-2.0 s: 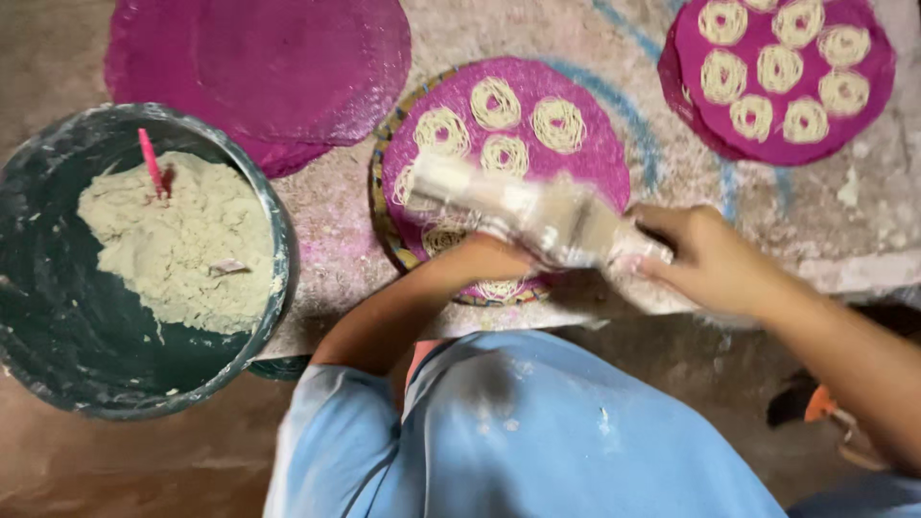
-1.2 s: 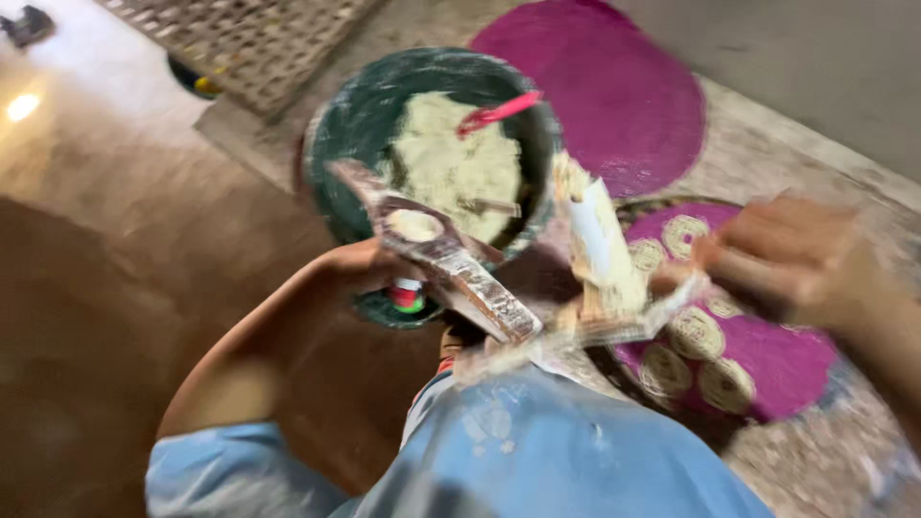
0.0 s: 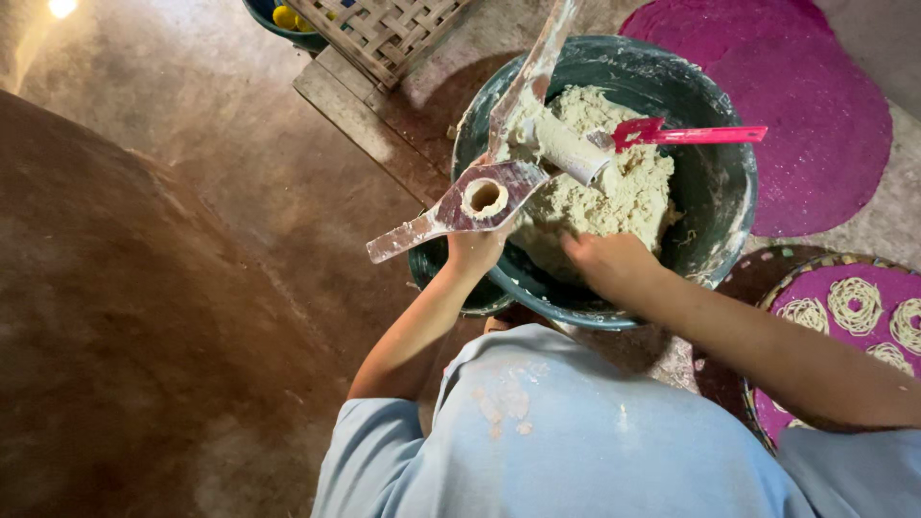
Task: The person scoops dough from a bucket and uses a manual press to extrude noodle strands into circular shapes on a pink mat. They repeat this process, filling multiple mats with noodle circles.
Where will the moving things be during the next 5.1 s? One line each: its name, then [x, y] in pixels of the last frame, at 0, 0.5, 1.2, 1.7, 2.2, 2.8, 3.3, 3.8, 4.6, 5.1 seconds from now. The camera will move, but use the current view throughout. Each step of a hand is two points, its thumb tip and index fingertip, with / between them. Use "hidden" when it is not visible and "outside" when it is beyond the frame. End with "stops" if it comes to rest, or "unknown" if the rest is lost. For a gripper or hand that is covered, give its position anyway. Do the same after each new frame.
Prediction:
wooden noodle press: [497, 173] [544, 176] [574, 191] [580, 184] [576, 177] [539, 111] [496, 75] [838, 308] outside outside
small dough-covered scooping stick: [661, 233] [688, 238] [616, 229] [607, 223] [616, 207] [579, 208] [622, 217] [660, 244] stops
left hand: [518, 200]/[489, 162] [538, 192]/[538, 139] [578, 236]/[592, 178] [579, 218]/[599, 154] [582, 210]/[602, 158] [549, 149]/[538, 86] [508, 101]/[489, 48] [687, 337]/[717, 329] outside [682, 352]/[673, 298]
right hand: [590, 259]/[565, 232] [725, 242]/[697, 228] [679, 251]/[643, 220] [652, 243]/[623, 213] [699, 243]/[633, 211] [617, 240]/[608, 206] [642, 243]/[633, 218] outside outside outside

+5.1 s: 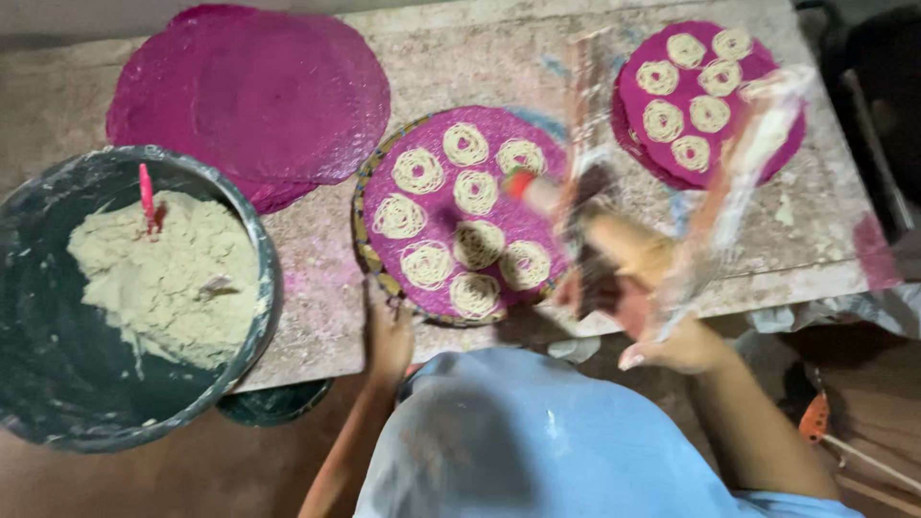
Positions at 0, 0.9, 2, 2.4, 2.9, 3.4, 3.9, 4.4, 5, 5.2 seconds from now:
wooden noodle press: [626, 242] [553, 280] [528, 241] [537, 226] [537, 220] [529, 292] [718, 232] [757, 290] [713, 255] [704, 252]
round pink mesh mat: [292, 98] [292, 98] [292, 98] [292, 98] [292, 98] [292, 98] [292, 98] [284, 85] [449, 189] [464, 203]
left hand: [406, 294]/[364, 266] [391, 209]/[456, 135] [394, 164]/[430, 150] [416, 142]/[442, 124] [475, 233]/[495, 231] [376, 215]/[431, 189] [333, 201]/[336, 171] [320, 120]/[321, 128] [513, 256]/[519, 242] [517, 284]/[526, 269]
right hand: [623, 358]/[616, 267] [658, 315]/[617, 345] [617, 267]/[613, 305] [637, 254]/[620, 275] [606, 248]/[586, 262] [627, 315]/[583, 320] [729, 294]/[688, 264] [753, 347]/[715, 292] [713, 344]/[722, 289] [709, 333]/[680, 281]

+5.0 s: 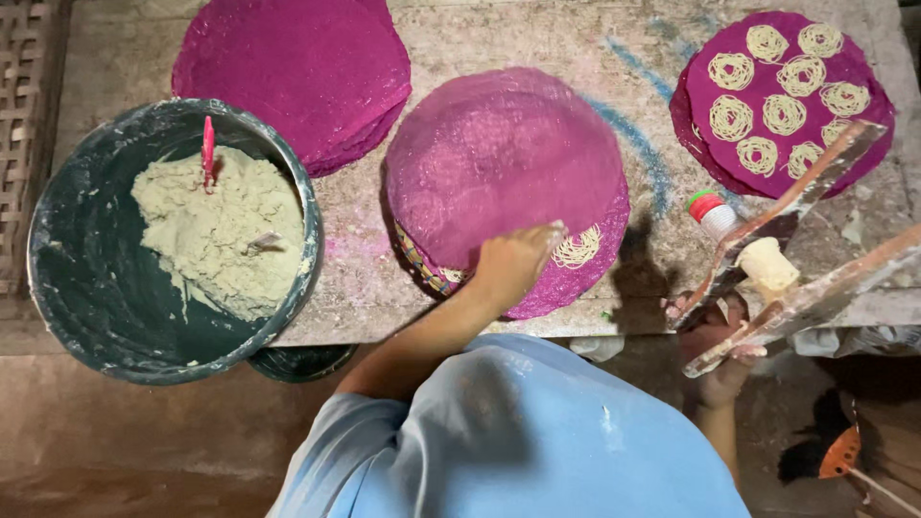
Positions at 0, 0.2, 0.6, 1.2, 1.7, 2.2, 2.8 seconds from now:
wooden noodle press: [767, 266] [757, 262] [644, 238] [524, 236] [522, 231] [542, 204] [527, 208]
round pink mesh mat: [497, 170] [509, 185] stops
left hand: [553, 245]/[560, 231] [553, 273]/[564, 259] [504, 182]/[528, 151] [387, 167]/[410, 155] [389, 152]/[407, 146] [444, 163]/[483, 172] [404, 184]/[437, 149]
right hand: [754, 358]/[770, 303] [750, 347]/[725, 290] [705, 294]/[637, 278] [605, 248]/[605, 266] [599, 241]/[607, 275] [606, 221]/[598, 223] [605, 218]/[587, 244]

